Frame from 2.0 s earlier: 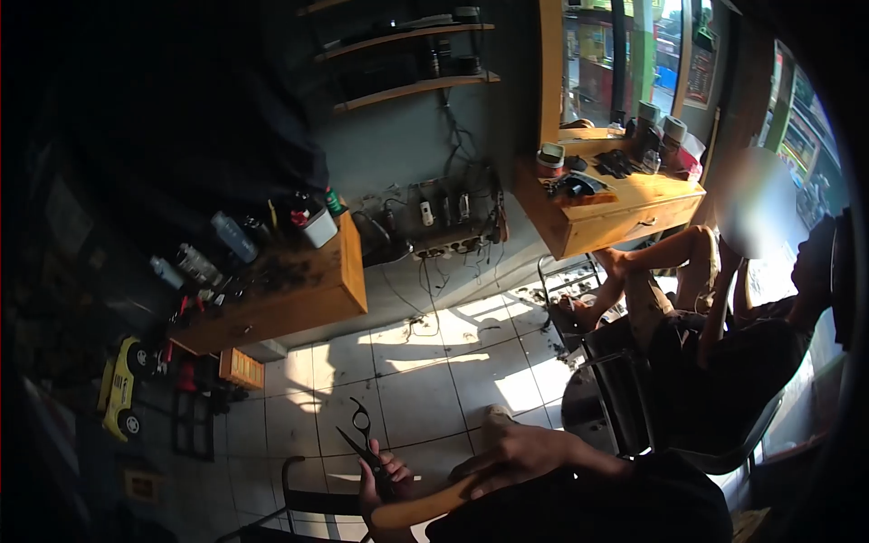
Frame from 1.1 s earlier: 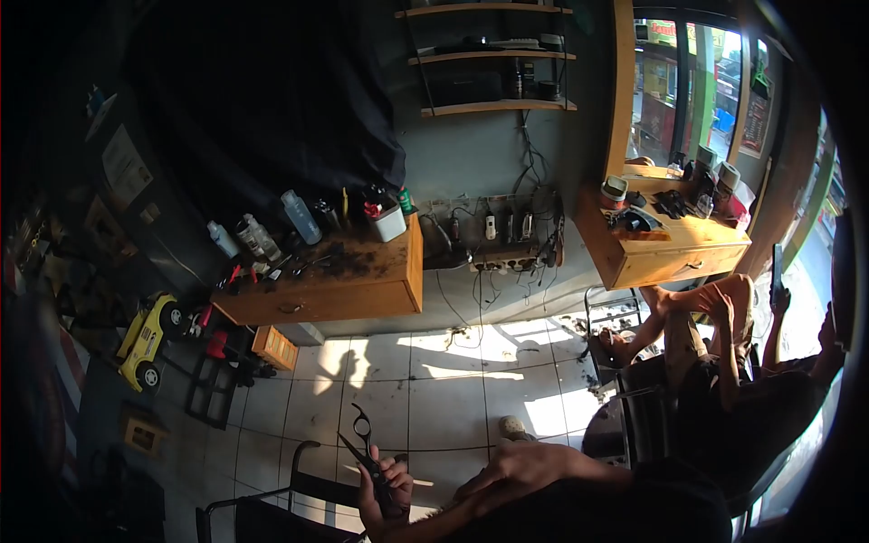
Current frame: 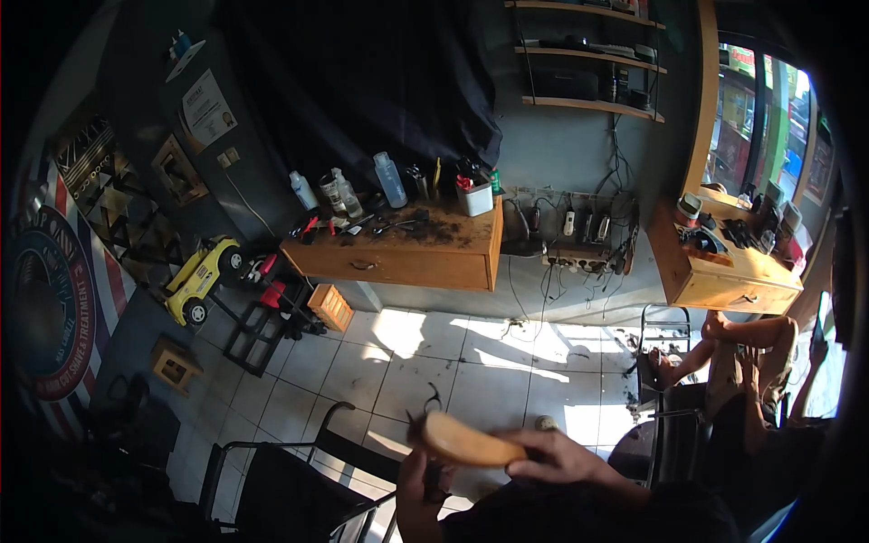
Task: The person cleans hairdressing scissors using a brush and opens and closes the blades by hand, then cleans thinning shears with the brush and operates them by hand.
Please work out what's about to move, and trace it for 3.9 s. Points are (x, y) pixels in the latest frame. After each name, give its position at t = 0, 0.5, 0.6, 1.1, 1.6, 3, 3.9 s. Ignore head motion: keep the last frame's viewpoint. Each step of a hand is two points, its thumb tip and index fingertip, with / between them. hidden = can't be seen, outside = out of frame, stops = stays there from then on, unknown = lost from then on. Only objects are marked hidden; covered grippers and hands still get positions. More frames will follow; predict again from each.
black hairdressing scissors: (432, 468) (425, 455) (438, 453) (425, 440) (481, 372) (489, 378) (492, 368)
wooden bristle brush: (475, 445) (463, 438) (465, 418) (462, 417) (520, 340) (545, 346) (526, 383)
left hand: (411, 447)/(433, 439) (415, 449)/(421, 435) (420, 451)/(435, 438) (402, 436)/(415, 419) (463, 376)/(476, 369) (481, 380)/(484, 366) (492, 377)/(497, 364)
right hand: (508, 477)/(494, 445) (492, 473)/(488, 443) (491, 460)/(490, 429) (498, 454)/(493, 424) (550, 375)/(545, 349) (567, 372)/(562, 356) (562, 392)/(547, 372)

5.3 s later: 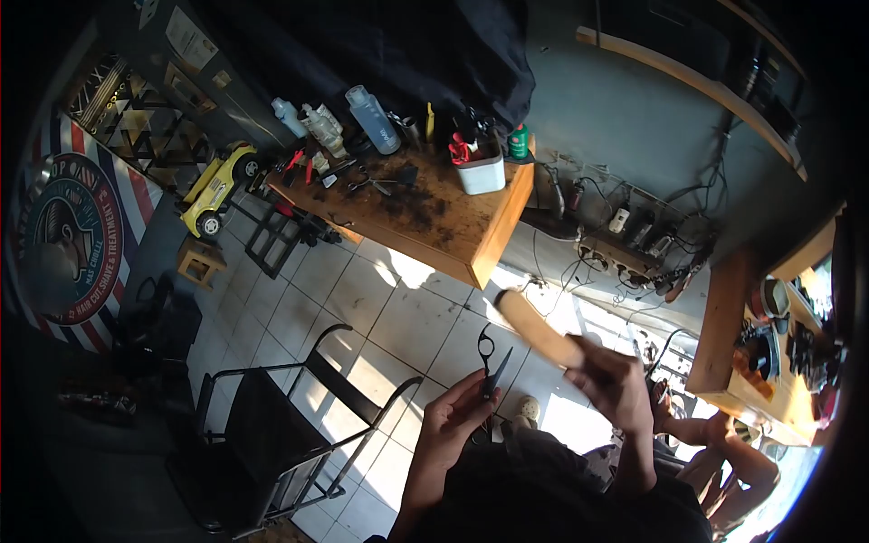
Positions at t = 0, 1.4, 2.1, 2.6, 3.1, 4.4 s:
black hairdressing scissors: (489, 384) (421, 174) (412, 161) (409, 152) (397, 153) (380, 181)
wooden bristle brush: (540, 334) (435, 96) (394, 112) (400, 99) (397, 110) (396, 142)
left hand: (489, 404)/(481, 375) (418, 183)/(414, 167) (414, 179)/(391, 159) (383, 164)/(395, 159) (334, 172)/(384, 152) (359, 183)/(373, 180)
right hand: (566, 378)/(574, 338) (483, 147)/(487, 126) (468, 160)/(449, 134) (469, 163)/(457, 141) (466, 173)/(456, 157) (471, 202)/(458, 187)

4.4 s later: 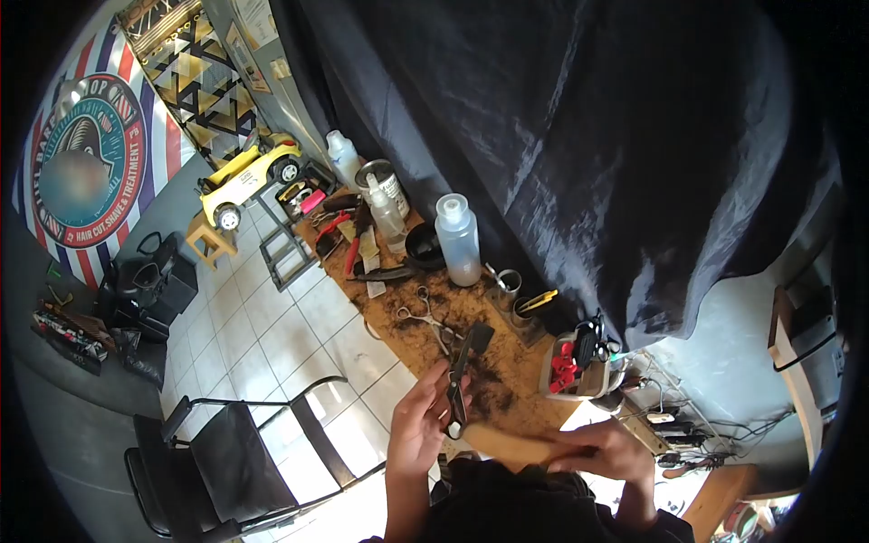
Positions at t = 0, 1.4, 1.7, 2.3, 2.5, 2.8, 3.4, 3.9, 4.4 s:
black hairdressing scissors: (455, 384) (407, 431) (420, 436) (489, 435) (496, 425) (489, 425) (506, 408) (489, 405) (487, 414)
wooden bristle brush: (520, 447) (453, 427) (514, 380) (509, 393) stops
left hand: (428, 388)/(443, 365) (371, 409)/(432, 408) (408, 437)/(446, 412) (489, 436)/(504, 406) (495, 428)/(510, 399) (488, 425)/(501, 401) (477, 390)/(521, 400) (499, 420)/(500, 419) (394, 369)/(478, 354)
right hand: (556, 472)/(548, 441) (468, 463)/(476, 433) (530, 431)/(531, 398) (509, 455)/(518, 421) (513, 446)/(525, 411) (504, 445)/(514, 411) (497, 449)/(530, 390) (495, 445)/(521, 394) (502, 444)/(520, 408)

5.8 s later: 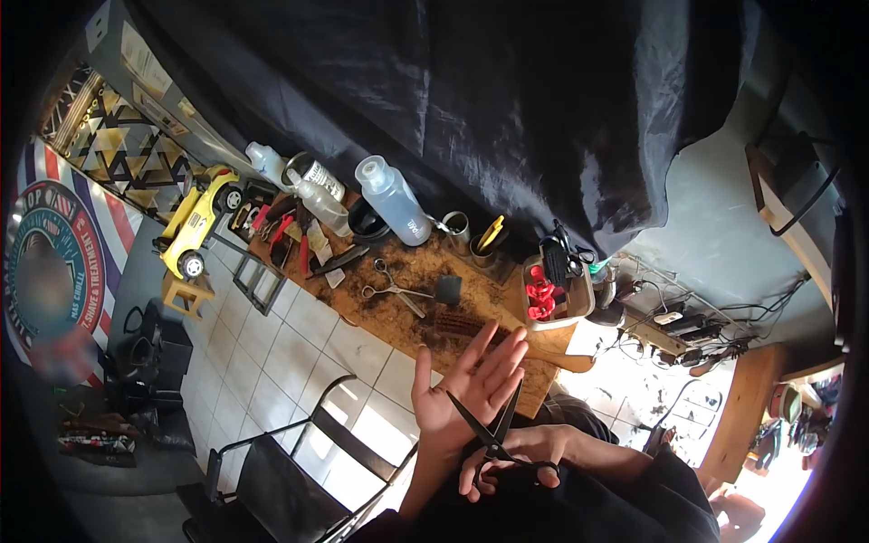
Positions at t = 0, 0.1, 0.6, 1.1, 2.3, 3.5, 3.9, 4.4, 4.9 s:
black hairdressing scissors: (494, 447) (489, 450) (455, 453) (395, 477) (420, 477) (557, 399) (543, 389) (549, 376) (586, 305)
left hand: (419, 346)/(491, 324) (424, 351)/(497, 332) (399, 409)/(435, 387) (367, 452)/(376, 434) (365, 452)/(370, 435) (514, 357)/(523, 341) (473, 343)/(479, 330) (461, 337)/(472, 326) (416, 317)/(488, 270)
right hand: (558, 485)/(466, 487) (520, 504)/(467, 492) (493, 500)/(456, 501) (413, 515)/(403, 514) (425, 518)/(426, 511) (591, 429)/(539, 442) (554, 437)/(530, 434) (556, 430)/(534, 415) (607, 292)/(597, 258)

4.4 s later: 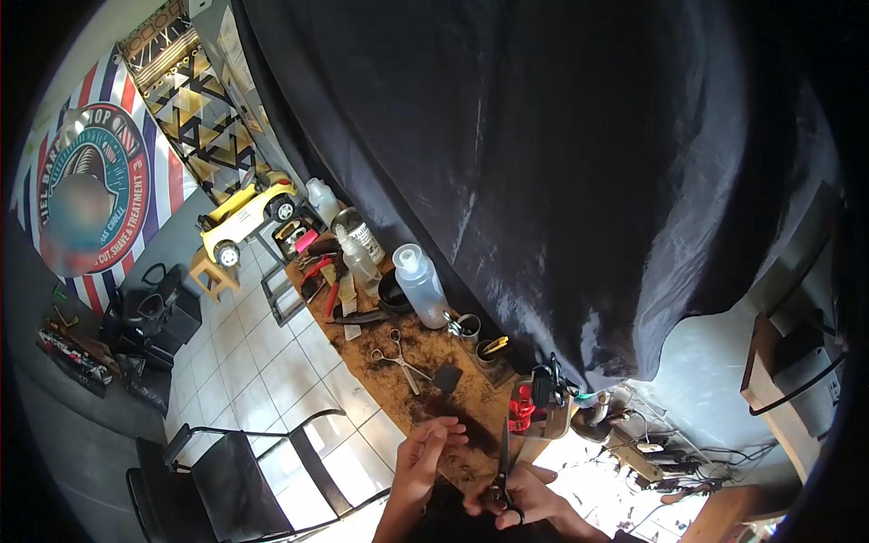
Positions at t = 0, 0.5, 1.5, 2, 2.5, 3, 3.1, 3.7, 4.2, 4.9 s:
black hairdressing scissors: (501, 482) (552, 435) (534, 431) (529, 432) (529, 429) (532, 425) (532, 424) (538, 429) (559, 436) (484, 480)
left hand: (439, 427)/(453, 420) (405, 402)/(480, 380) (499, 441)/(492, 410) (493, 437)/(490, 423) (463, 430)/(473, 417) (450, 426)/(469, 412) (447, 423)/(469, 412) (445, 414)/(452, 397) (442, 437)/(454, 428) (359, 431)/(430, 409)
right hand: (489, 527)/(478, 509) (577, 427)/(576, 398) (566, 423)/(561, 379) (565, 433)/(555, 386) (570, 426)/(560, 381) (565, 425)/(560, 380) (563, 423)/(562, 380) (573, 406)/(584, 396) (588, 433)/(596, 423) (469, 510)/(473, 481)

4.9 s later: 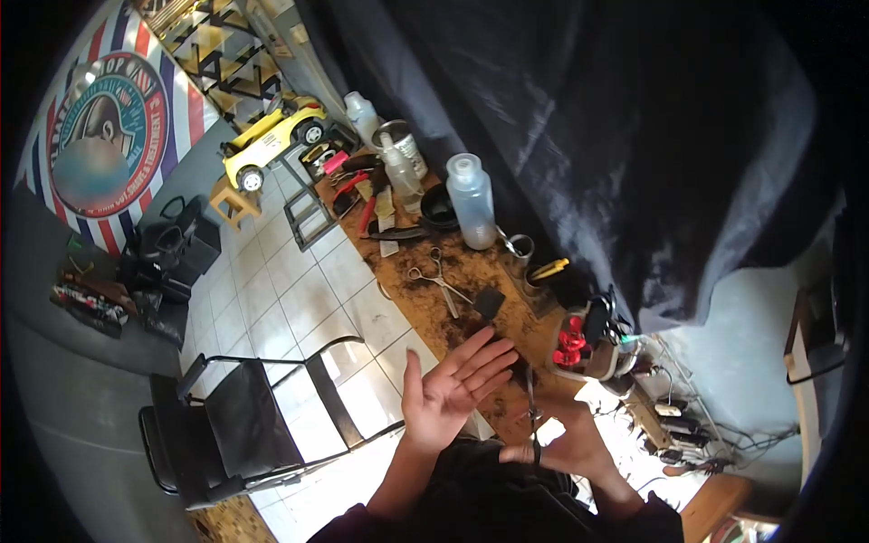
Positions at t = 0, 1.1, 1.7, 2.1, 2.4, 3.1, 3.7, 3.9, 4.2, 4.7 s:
black hairdressing scissors: (532, 415) (395, 359) (387, 354) (400, 372) (424, 377) (501, 331) (501, 312) (506, 314) (498, 325) (492, 328)
left hand: (404, 351)/(483, 330) (398, 310)/(420, 302) (399, 284)/(408, 289) (394, 270)/(459, 287) (387, 267)/(450, 276) (445, 292)/(478, 281) (460, 318)/(461, 299) (463, 319)/(466, 302) (436, 298)/(469, 292) (472, 309)/(467, 287)
right hand: (514, 449)/(520, 416) (390, 405)/(362, 390) (373, 400)/(346, 384) (399, 418)/(374, 418) (399, 401)/(408, 372) (531, 347)/(539, 316) (538, 351)/(558, 282) (545, 354)/(564, 285) (513, 348)/(550, 291) (492, 350)/(538, 292)

